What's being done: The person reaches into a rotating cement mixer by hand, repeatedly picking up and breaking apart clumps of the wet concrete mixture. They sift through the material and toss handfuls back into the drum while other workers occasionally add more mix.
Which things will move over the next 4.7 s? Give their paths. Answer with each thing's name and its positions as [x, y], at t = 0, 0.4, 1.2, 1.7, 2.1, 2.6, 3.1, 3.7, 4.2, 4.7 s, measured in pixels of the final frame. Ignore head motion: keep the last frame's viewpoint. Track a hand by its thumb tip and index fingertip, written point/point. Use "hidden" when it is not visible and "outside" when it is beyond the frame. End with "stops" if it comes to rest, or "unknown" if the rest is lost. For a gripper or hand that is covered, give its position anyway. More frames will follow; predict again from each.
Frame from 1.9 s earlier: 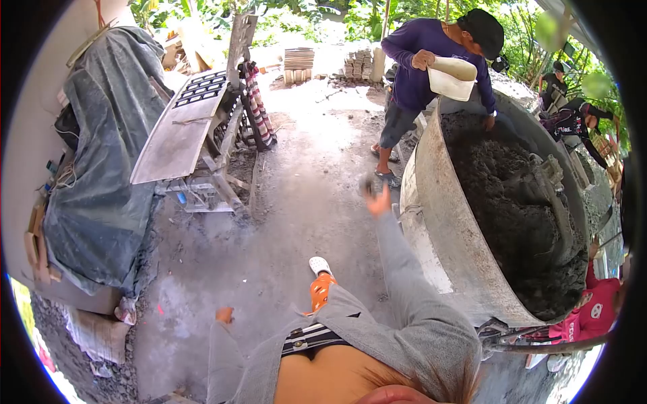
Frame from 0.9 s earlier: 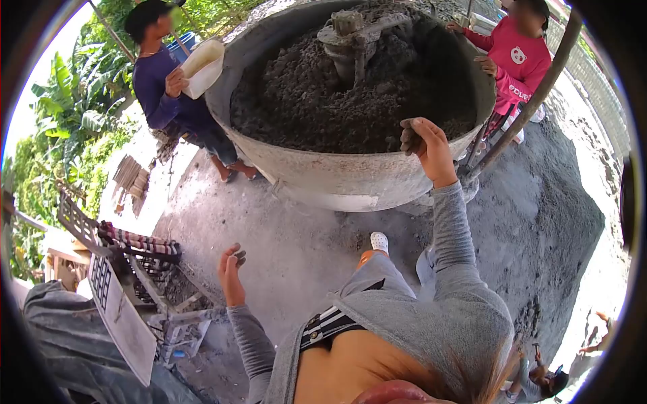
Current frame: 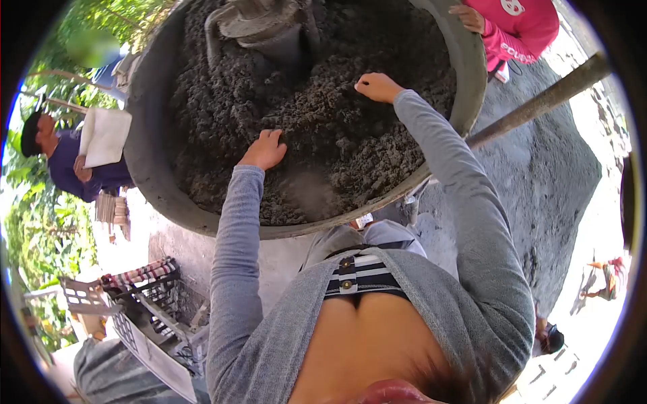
small gray concrete lumps: hidden hidden hidden hidden [300, 84] [347, 51] [269, 119] [313, 141] [328, 138] [324, 135]
left hand: [280, 147]/[278, 134] [289, 156]/[290, 143] [264, 145]/[265, 135] [183, 128]/[182, 118] [134, 164]/[132, 150] [133, 162]/[133, 147] [208, 138]/[213, 131] [231, 154]/[231, 149] [256, 183]/[259, 172] [258, 186]/[261, 181]
right hand: [358, 93]/[364, 92] [370, 113]/[375, 112] [379, 122]/[383, 118] [361, 99]/[365, 95] [305, 88]/[304, 80] [354, 46]/[340, 40] [268, 128]/[263, 116] [319, 141]/[310, 137] [335, 136]/[328, 137] [331, 134]/[325, 134]

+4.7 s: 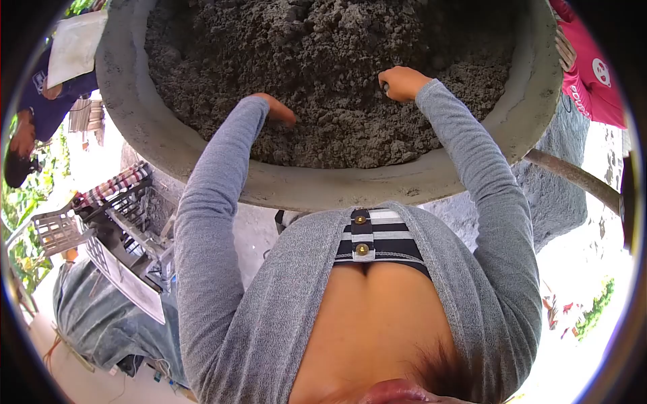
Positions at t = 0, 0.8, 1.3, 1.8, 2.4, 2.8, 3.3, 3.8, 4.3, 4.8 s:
small gray concrete lumps: [385, 87] hidden hidden hidden hidden [366, 65] hidden hidden hidden [393, 73]
left hand: [290, 123]/[289, 112] [298, 128]/[293, 117] [268, 78]/[264, 68] [232, 42]/[220, 27] [329, 76]/[300, 62] [264, 33]/[249, 9] [192, 59]/[162, 44] [377, 181]/[354, 132] [328, 124]/[316, 125] [163, 96]/[232, 72]
right hand: [396, 91]/[385, 86] [426, 68]/[429, 61] [416, 92]/[420, 82] [393, 87]/[399, 81] [350, 107]/[339, 58] [370, 72]/[360, 57] [309, 83]/[305, 4] [402, 78]/[415, 24] [449, 123]/[457, 89] [403, 76]/[374, 59]

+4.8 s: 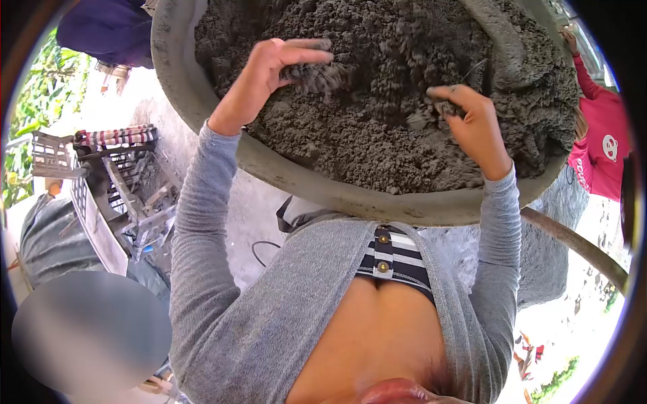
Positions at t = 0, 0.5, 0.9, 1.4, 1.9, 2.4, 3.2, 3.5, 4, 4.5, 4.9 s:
gray cement-coated stone: hidden hidden hidden hidden hidden [331, 180] [336, 118] [406, 107] hidden hidden hidden
left hand: [268, 41]/[325, 54] [299, 87]/[293, 93] [300, 96]/[289, 98] [297, 93]/[288, 100] [311, 105]/[300, 118] [347, 160]/[340, 172] [339, 88]/[339, 110] [406, 135]/[420, 123] [183, 100]/[181, 88] unknown
right hand: [452, 112]/[435, 91] [342, 107]/[334, 98] [331, 115]/[328, 106] [382, 142]/[378, 134] [418, 131]/[420, 123] [360, 193]/[366, 195] [366, 138]/[359, 136] [406, 75]/[376, 92] unknown

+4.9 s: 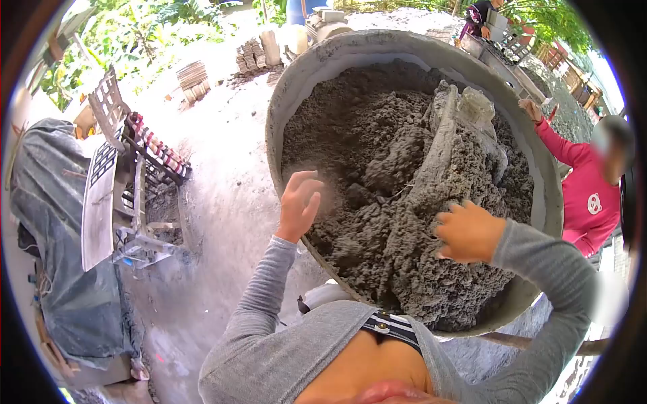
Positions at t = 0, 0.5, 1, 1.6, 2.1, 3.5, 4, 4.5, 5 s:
rounded gray concrete clump: hidden hidden hidden hidden hidden [420, 257] [426, 248] [432, 239] [439, 227]
left hand: [315, 192]/[321, 186] [372, 132]/[389, 142] [384, 205]/[383, 188] [355, 247]/[342, 237] [358, 250]/[349, 246] [397, 223]/[387, 225] [399, 226]/[392, 222] [398, 205]/[398, 195] [401, 209]/[395, 185]
right hand: [442, 254]/[445, 233] [579, 335]/[581, 295] [407, 261]/[421, 234] [402, 284]/[416, 259] [406, 294]/[420, 272] [417, 246]/[410, 247] [392, 277]/[388, 263] [399, 279]/[401, 270] [434, 244]/[432, 224]

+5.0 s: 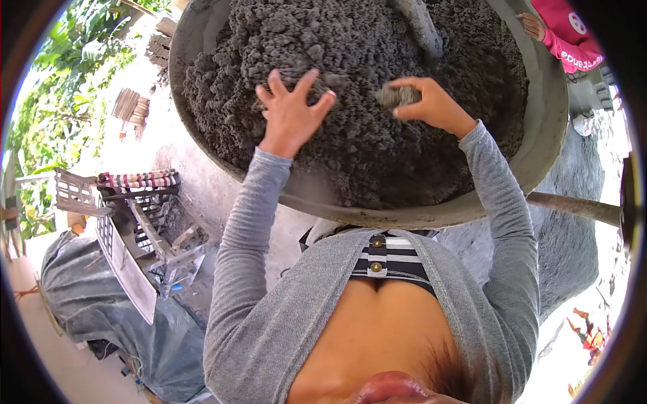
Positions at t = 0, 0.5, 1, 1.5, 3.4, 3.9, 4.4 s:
rounded gray concrete clump: [397, 96] [457, 128] [564, 142] [425, 149] hidden hidden hidden
left hand: [333, 98]/[313, 75] [409, 187]/[403, 158] [402, 147]/[388, 140] [325, 156]/[324, 133] unknown
right hand: [400, 119]/[388, 96] [453, 134]/[455, 107] [542, 134]/[556, 114] [422, 169]/[416, 153] unknown

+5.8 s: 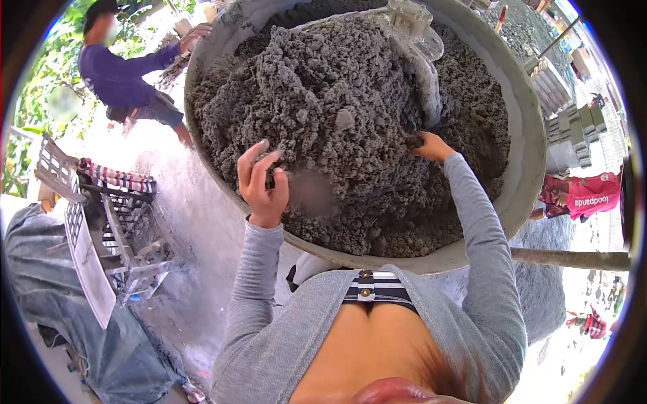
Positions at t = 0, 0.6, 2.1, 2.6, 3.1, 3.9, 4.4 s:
rough gray concrete clump: [414, 142] [481, 145] [434, 191] [449, 181] [466, 170] [473, 155] [474, 158]
left hand: [276, 167]/[278, 153] [231, 125]/[235, 104] [387, 176]/[398, 161] [314, 136]/[299, 120] [402, 186]/[405, 172] [449, 199]/[440, 203] [449, 181]/[446, 191]
right hand: [414, 154]/[416, 137] [485, 147]/[480, 135] [436, 197]/[437, 187] [395, 241]/[390, 236] [468, 179]/[469, 166] [474, 163]/[475, 153] [472, 159]/[470, 140]

